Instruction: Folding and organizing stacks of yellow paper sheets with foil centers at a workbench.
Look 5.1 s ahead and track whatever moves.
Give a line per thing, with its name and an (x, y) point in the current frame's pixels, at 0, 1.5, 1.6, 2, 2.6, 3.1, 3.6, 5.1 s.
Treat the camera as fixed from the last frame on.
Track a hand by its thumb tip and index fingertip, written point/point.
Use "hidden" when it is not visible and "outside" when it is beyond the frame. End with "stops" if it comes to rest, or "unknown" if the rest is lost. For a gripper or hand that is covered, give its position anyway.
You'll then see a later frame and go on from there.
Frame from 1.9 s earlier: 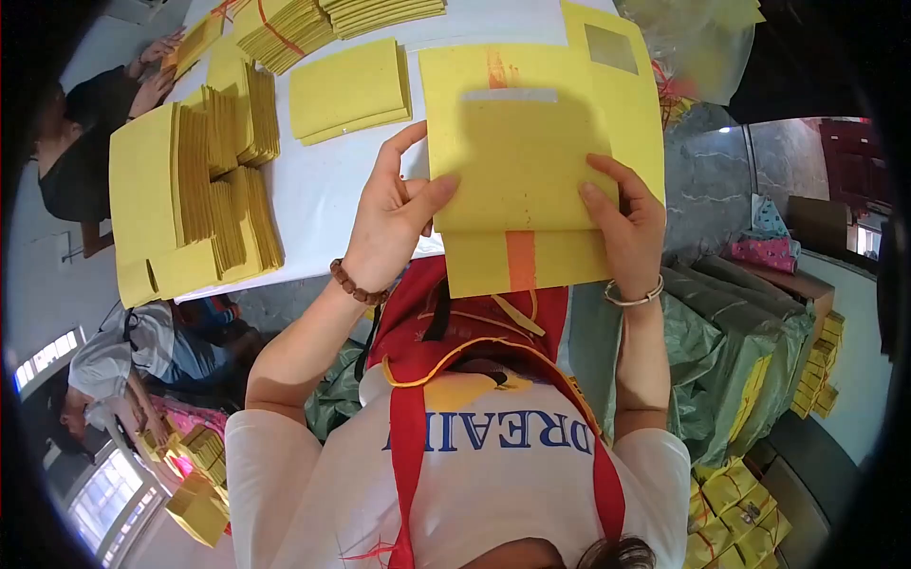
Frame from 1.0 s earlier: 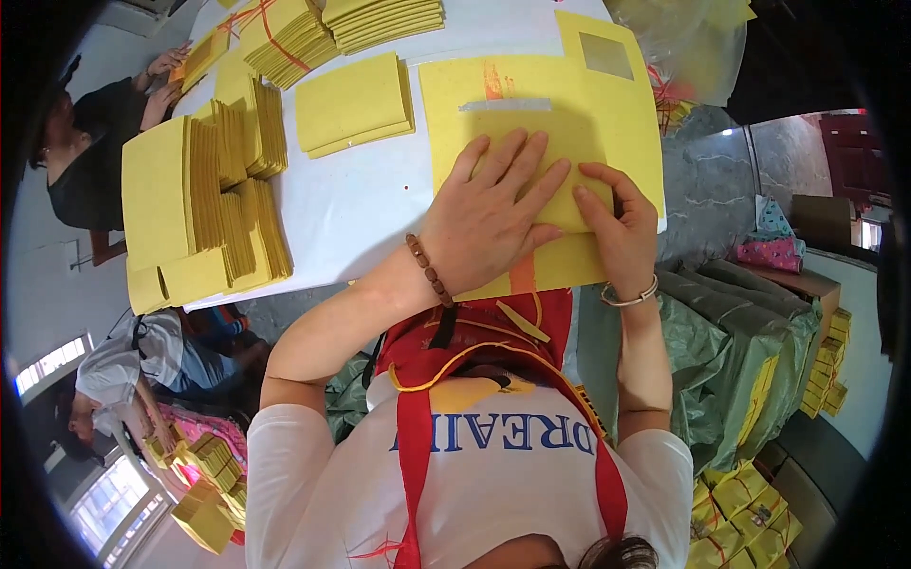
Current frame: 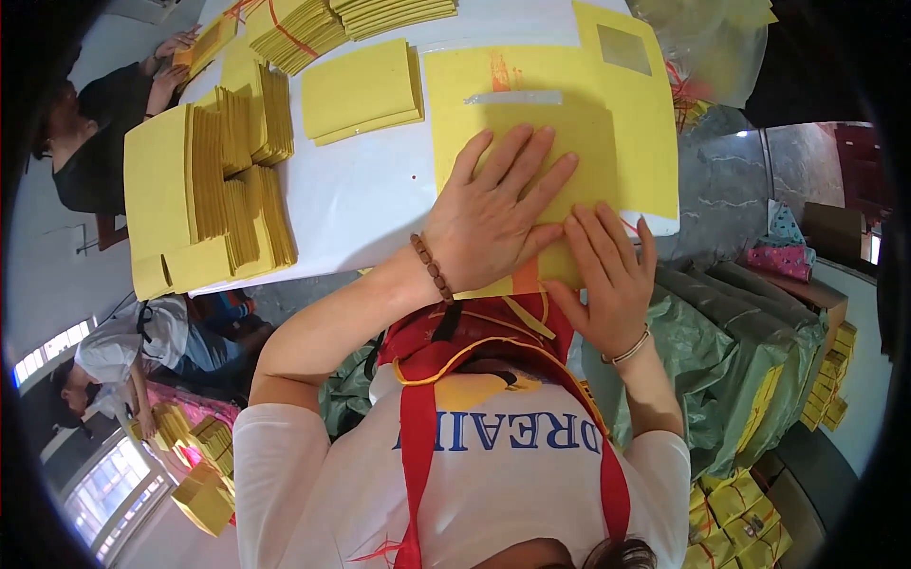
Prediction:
folded bunch of yellow paper sheets: (530, 169) (523, 163) (524, 153) (337, 69) (361, 86) (357, 81) (360, 89) (360, 79)
left hand: (551, 231)/(567, 159) (526, 206)/(555, 163) (521, 197)/(551, 154) (338, 97)/(353, 67) (377, 120)/(373, 91) (366, 115)/(370, 82) (365, 122)/(376, 84) (392, 122)/(381, 88)
right hand: (550, 274)/(569, 226) (671, 245)/(668, 201) (677, 242)/(673, 199) (646, 229)/(646, 200) (639, 230)/(637, 204) (634, 230)/(633, 207) (634, 229)/(632, 207) (591, 201)/(586, 190)

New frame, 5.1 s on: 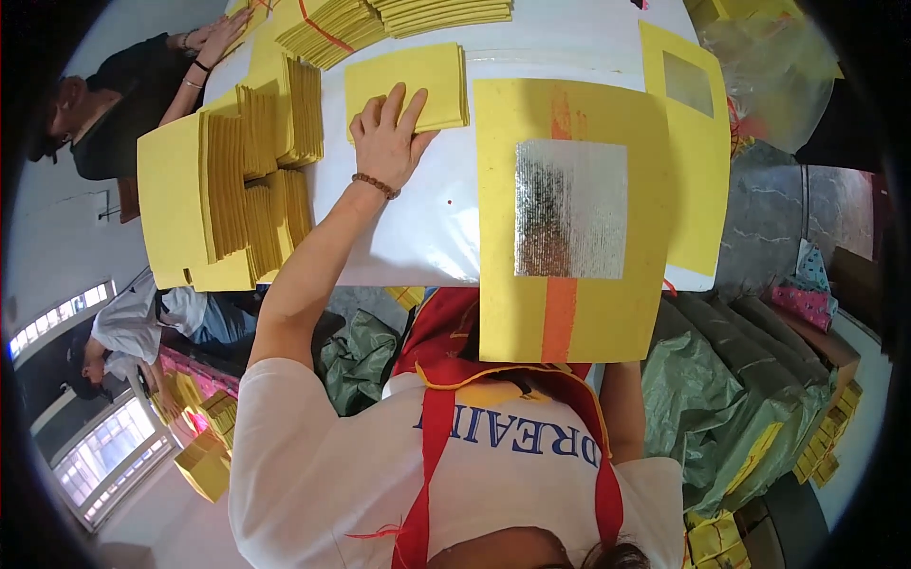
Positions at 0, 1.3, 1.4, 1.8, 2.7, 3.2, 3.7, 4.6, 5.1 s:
thick stack of yellow foil-centered sheets: (569, 218) (572, 202) (572, 197) (559, 184) (584, 172) (589, 175) (587, 174) (583, 173) (583, 181)
left hand: (432, 132)/(423, 95) (431, 125)/(423, 88) (429, 124)/(423, 85) (430, 130)/(422, 90) (488, 207)/(512, 194) (488, 220)/(507, 205) (487, 215)/(506, 214) (488, 215)/(506, 206) (483, 226)/(499, 211)
right hand: (631, 244)/(627, 231) (626, 235)/(625, 223) (629, 230)/(627, 216) (627, 238)/(625, 215) (637, 236)/(633, 215) (637, 234)/(637, 212) (633, 237)/(632, 217) (626, 242)/(625, 220) (631, 246)/(632, 226)

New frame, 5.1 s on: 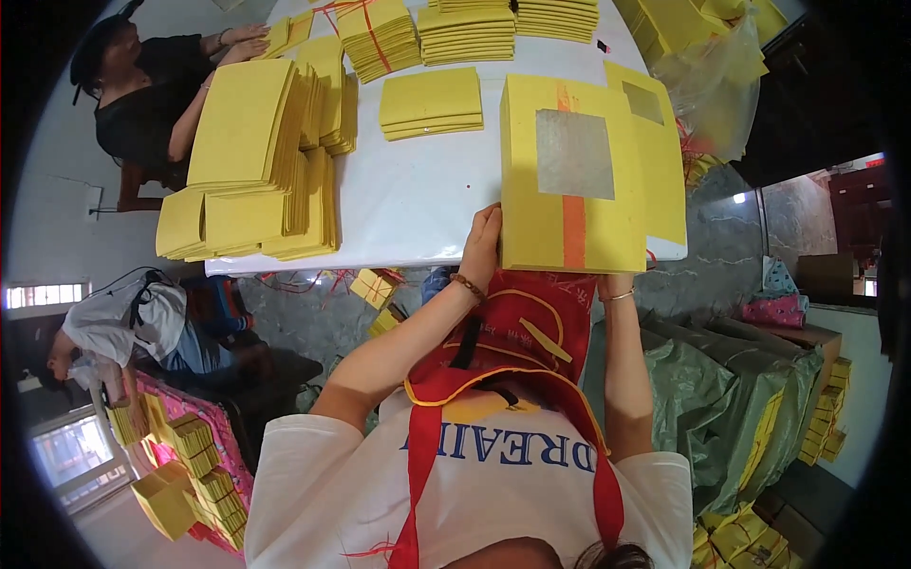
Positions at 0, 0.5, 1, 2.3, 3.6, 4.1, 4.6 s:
left hand: (495, 209)/(504, 206) (499, 214)/(506, 206) (496, 220)/(504, 214) (469, 202)/(487, 200) (528, 204)/(503, 164) stops
right hand: (614, 230)/(612, 218) (613, 231)/(612, 219) (610, 232)/(606, 215) (638, 220)/(617, 202) (627, 209)/(631, 166) (627, 209)/(626, 167) (642, 200)/(636, 165)

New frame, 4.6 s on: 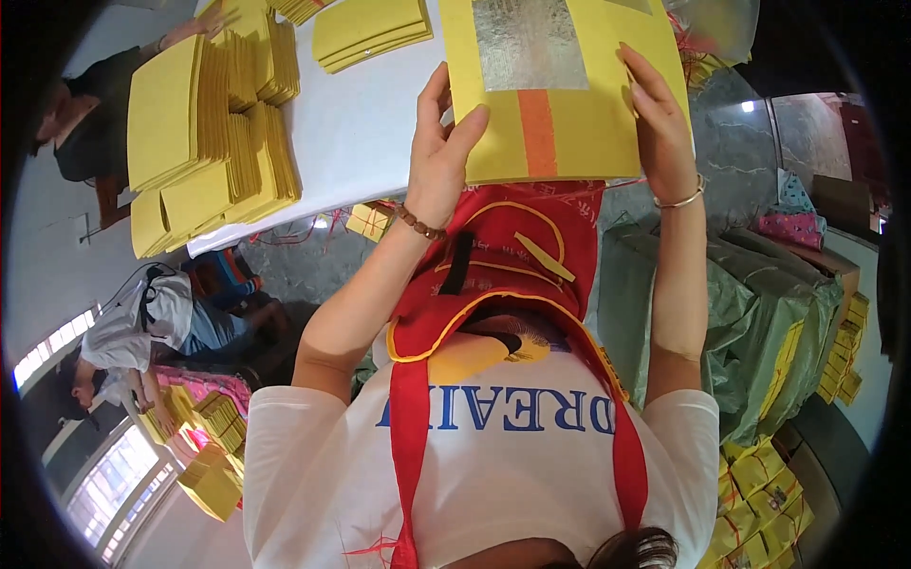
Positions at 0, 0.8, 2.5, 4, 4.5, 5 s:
folded bunch of yellow paper sheets: hidden (534, 63) (535, 56) (534, 56) (539, 71) (557, 81)
left hand: (482, 112)/(447, 65) (497, 178)/(515, 128) (503, 135)/(498, 124) (499, 152)/(517, 85) (467, 112)/(498, 74) (473, 117)/(475, 103)
right hand: (629, 89)/(616, 50) (614, 118)/(594, 101) (654, 116)/(590, 99) (608, 132)/(597, 112) (614, 121)/(612, 92) (616, 124)/(627, 81)

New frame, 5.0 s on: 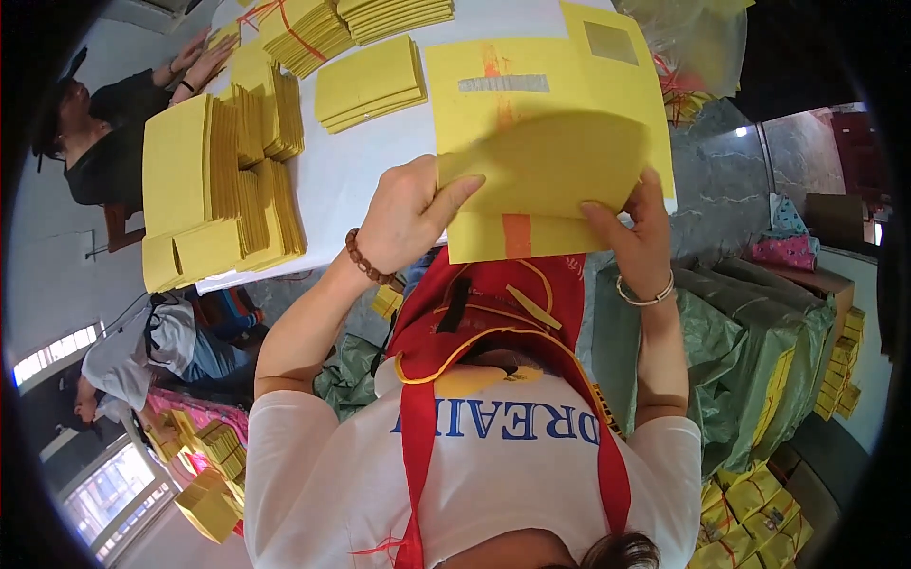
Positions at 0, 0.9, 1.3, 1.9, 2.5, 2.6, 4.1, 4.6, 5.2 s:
folded bunch of yellow paper sheets: (538, 159) (521, 151) (521, 157) (519, 159) (517, 154) (517, 154) (521, 151) stops
left hand: (461, 194)/(463, 178) (467, 172)/(439, 110) (467, 178)/(464, 147) (461, 177)/(459, 146) (465, 165)/(460, 132) (466, 164)/(461, 131) (549, 197)/(559, 139) (535, 206)/(550, 144) (526, 213)/(545, 159)
right hand: (591, 199)/(604, 155) (578, 193)/(584, 149) (580, 190)/(589, 157) (580, 200)/(588, 169) (580, 179)/(586, 156) (580, 178)/(585, 155) (577, 173)/(582, 154) (540, 219)/(559, 161) (534, 230)/(555, 169)

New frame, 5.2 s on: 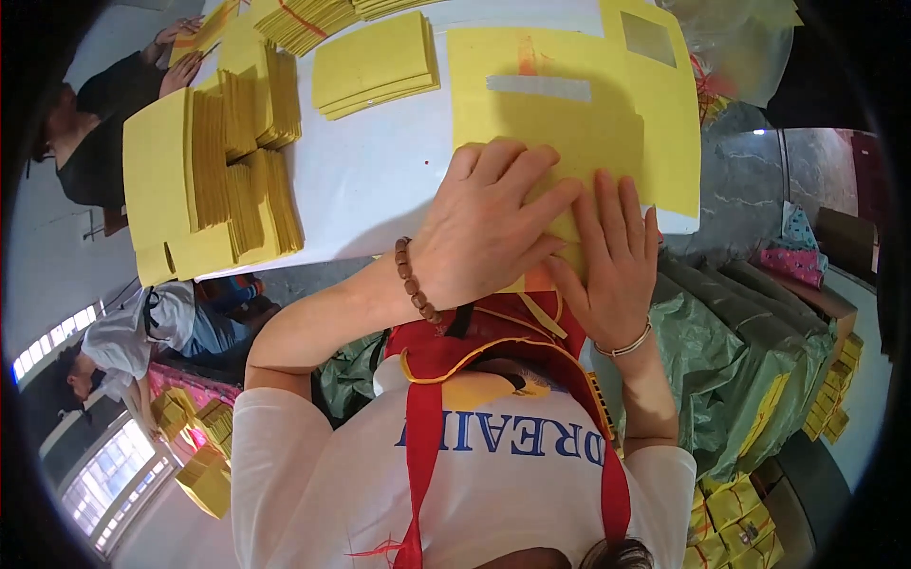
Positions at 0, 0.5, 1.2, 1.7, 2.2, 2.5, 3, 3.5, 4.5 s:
folded bunch of yellow paper sheets: (549, 165) (541, 179) (467, 61) (364, 53) (366, 58) (366, 55) (368, 58) (358, 59) (366, 96)
left hand: (543, 240)/(572, 185) (528, 233)/(548, 186) (407, 108)/(442, 48) (367, 82)/(374, 53) (389, 97)/(374, 59) (395, 92)/(372, 55) (394, 98)/(372, 60) (374, 93)/(355, 51) (493, 274)/(500, 264)
right hand: (549, 255)/(580, 190) (553, 253)/(580, 185) (657, 237)/(678, 167) (596, 242)/(599, 194) unknown

